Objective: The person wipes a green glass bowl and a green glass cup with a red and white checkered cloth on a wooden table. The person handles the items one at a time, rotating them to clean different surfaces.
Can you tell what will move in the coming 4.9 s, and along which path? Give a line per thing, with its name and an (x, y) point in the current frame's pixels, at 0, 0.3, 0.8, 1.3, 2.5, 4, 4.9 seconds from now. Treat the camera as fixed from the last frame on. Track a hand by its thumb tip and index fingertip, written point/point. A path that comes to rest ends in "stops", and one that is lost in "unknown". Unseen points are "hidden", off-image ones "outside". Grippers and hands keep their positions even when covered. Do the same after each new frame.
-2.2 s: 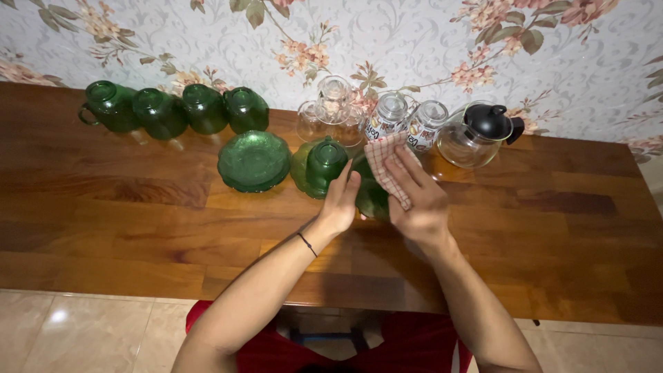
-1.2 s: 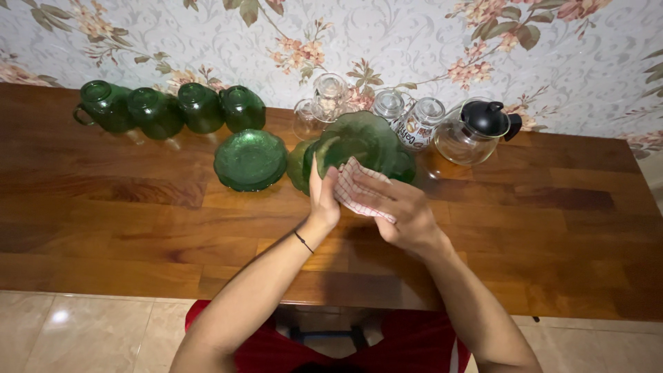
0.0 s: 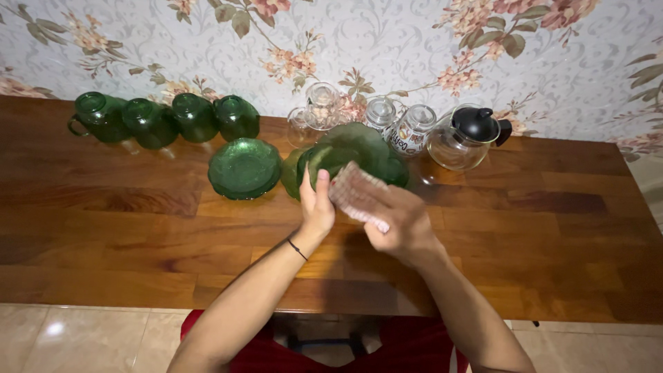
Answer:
green glass scalloped bowl: (350, 164) (366, 179) (351, 161) (367, 181) (363, 175) (370, 179) (353, 169)
red and white checkered cloth: (358, 195) (378, 167) (355, 190) (363, 169) (351, 195) (351, 190) (357, 152)
left hand: (323, 172)/(325, 153) (344, 176)/(338, 159) (321, 175)/(324, 149) (339, 174)/(347, 156) (324, 190)/(336, 160) (328, 186)/(347, 157) (324, 171)/(325, 156)
right hand: (370, 211)/(344, 191) (379, 193)/(376, 155) (368, 208)/(340, 191) (370, 204)/(359, 168) (364, 213)/(332, 199) (367, 217)/(339, 185) (370, 184)/(353, 157)

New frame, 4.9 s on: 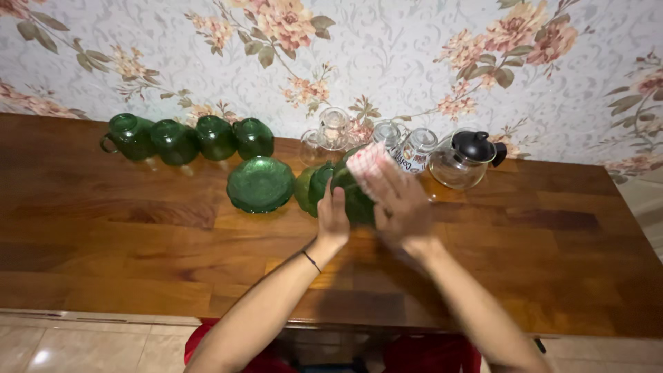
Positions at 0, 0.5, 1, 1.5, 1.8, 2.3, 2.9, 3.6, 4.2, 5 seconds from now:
green glass scalloped bowl: (364, 186) (361, 176) (378, 196) (376, 192) (358, 178) (381, 194) (371, 188) (366, 180) (368, 183) (382, 194)
red and white checkered cloth: (371, 169) (382, 177) (372, 186) (364, 207) (378, 196) (365, 203) (394, 177) (367, 207) (390, 179) (372, 185)
left hand: (338, 187)/(338, 174) (340, 191)/(336, 169) (346, 195)/(357, 178) (333, 198)/(358, 178) (330, 188)/(329, 166) (347, 199)/(361, 175) (350, 192)/(347, 172) (335, 196)/(338, 170) (340, 189)/(341, 169) (353, 192)/(357, 172)
right hand: (382, 199)/(368, 174) (389, 207)/(376, 176) (384, 213)/(367, 187) (379, 225)/(351, 215) (392, 214)/(374, 196) (377, 228)/(359, 199) (397, 207)/(390, 176) (379, 228)/(356, 214) (398, 209)/(388, 185) (380, 216)/(368, 189)

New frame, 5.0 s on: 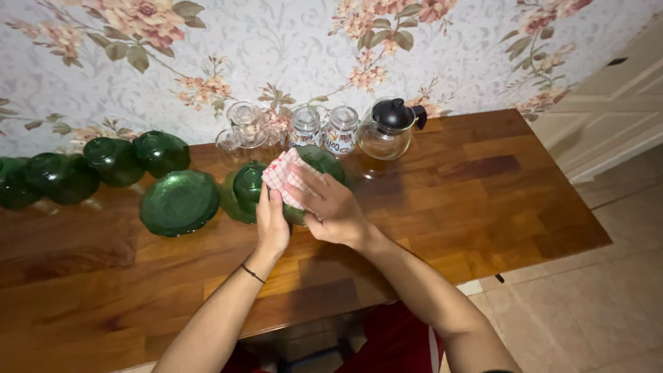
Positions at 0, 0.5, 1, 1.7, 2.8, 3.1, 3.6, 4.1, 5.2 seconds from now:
green glass scalloped bowl: (308, 183) (307, 182) (309, 179) (267, 162) (292, 175) (304, 181) (300, 178) (268, 168) (297, 184)
red and white checkered cloth: (291, 178) (288, 177) (285, 187) (294, 184) (302, 160) (284, 177) (273, 190) (278, 198) (303, 168)
left hand: (274, 190)/(277, 166) (271, 189)/(277, 165) (270, 191)/(275, 167) (251, 183)/(239, 166) (268, 189)/(260, 169) (270, 187)/(274, 167) (263, 190)/(273, 166) (243, 187)/(235, 168) (266, 186)/(275, 169)
right hand: (309, 207)/(286, 183) (308, 209)/(287, 184) (304, 213)/(284, 195) (314, 209)/(291, 192) (311, 186)/(294, 155) (301, 196)/(269, 173) (292, 213)/(258, 192) (297, 219)/(264, 204) (305, 199)/(296, 162)

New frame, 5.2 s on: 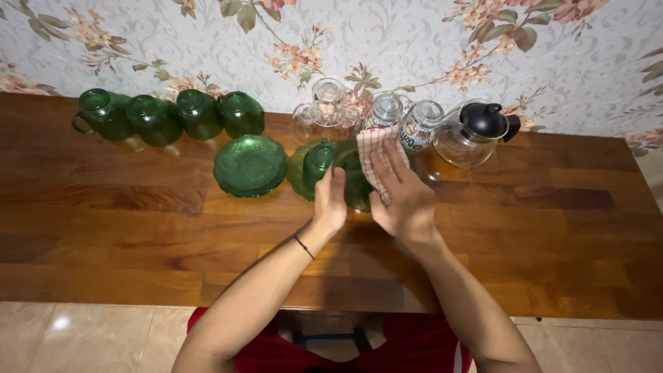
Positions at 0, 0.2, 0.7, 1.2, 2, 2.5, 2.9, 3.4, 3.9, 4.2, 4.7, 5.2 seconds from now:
green glass scalloped bowl: (368, 173) (375, 175) (335, 148) (365, 168) (378, 162) (377, 161) (378, 160) (380, 160) (340, 149) (330, 145) (333, 145) (348, 156)
red and white checkered cloth: (381, 159) (368, 163) (360, 173) (381, 157) (386, 159) (386, 158) (386, 159) (391, 157) (339, 177) (347, 169) (352, 176) (376, 152)
left hand: (338, 168)/(348, 153) (340, 169)/(349, 152) (305, 166)/(312, 143) (325, 166)/(337, 150) outside outside outside (351, 158)/(359, 156) (306, 161)/(325, 140) (300, 166)/(314, 136) (308, 167)/(315, 141) (320, 171)/(327, 144)
right hand: (375, 190)/(376, 152) (372, 193)/(357, 160) (368, 191)/(342, 171) (398, 169)/(383, 146) (398, 167)/(395, 145) (398, 165)/(394, 148) (399, 164)/(394, 149) (404, 163)/(401, 148) (350, 205)/(327, 182) (353, 201)/(338, 168) (367, 198)/(341, 176) (382, 171)/(363, 146)

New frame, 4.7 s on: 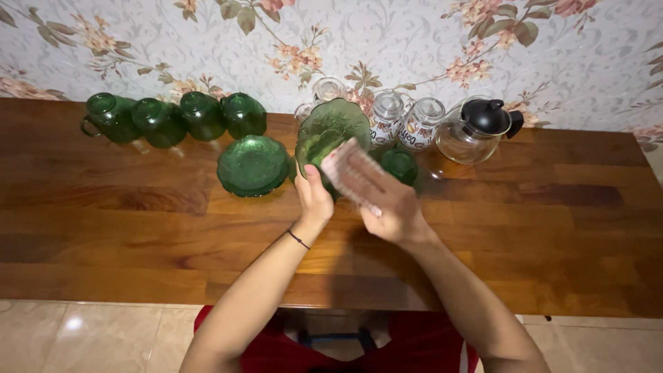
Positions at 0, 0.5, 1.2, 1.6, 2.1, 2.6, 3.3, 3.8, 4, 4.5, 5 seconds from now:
green glass scalloped bowl: (334, 143) (348, 154) (361, 172) (341, 150) (354, 163) (372, 169) (373, 172) (361, 159) (362, 167) (354, 152) (336, 146)
red and white checkered cloth: (352, 173) (376, 149) (374, 155) (352, 180) (371, 158) (363, 164) (361, 164) (344, 178) (373, 154) (347, 179) (366, 160)
left hand: (309, 165)/(315, 139) (320, 169)/(328, 142) (333, 170)/(339, 147) (314, 173)/(314, 142) (319, 170)/(329, 146) (334, 171)/(341, 148) (334, 174)/(345, 149) (342, 178)/(335, 153) (352, 179)/(346, 154) (347, 182)/(335, 147) (327, 171)/(320, 144)
right hand: (368, 195)/(341, 174) (383, 168)/(362, 144) (378, 180)/(364, 148) (362, 198)/(341, 181) (373, 190)/(363, 156) (370, 194)/(357, 164) (369, 190)/(349, 166) (362, 205)/(339, 179) (376, 188)/(370, 150) (366, 204)/(343, 180) (375, 187)/(361, 161)

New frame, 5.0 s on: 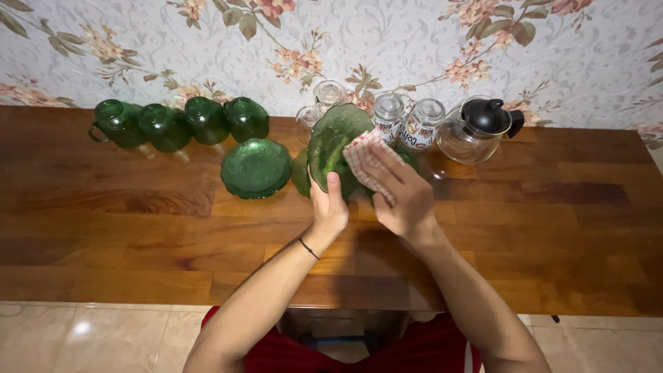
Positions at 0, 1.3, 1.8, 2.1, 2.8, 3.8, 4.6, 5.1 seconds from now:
green glass scalloped bowl: (341, 148) (364, 170) (376, 175) (377, 169) (345, 150) (330, 148) (330, 142) (347, 156)
red and white checkered cloth: (371, 162) (384, 155) (361, 169) (350, 183) (352, 186) (353, 158) (356, 169) (366, 155)
left hand: (332, 174)/(325, 147) (345, 175)/(350, 154) (342, 175)/(355, 153) (331, 188)/(346, 150) (327, 176)/(327, 148) (322, 177)/(318, 148) (312, 168)/(317, 140) (322, 163)/(323, 148)
right hand: (380, 189)/(366, 163) (384, 188)/(377, 153) (370, 198)/(358, 167) (369, 209)/(341, 180) (369, 212)/(342, 190) (369, 188)/(351, 161) (370, 201)/(348, 173) (380, 187)/(361, 155)

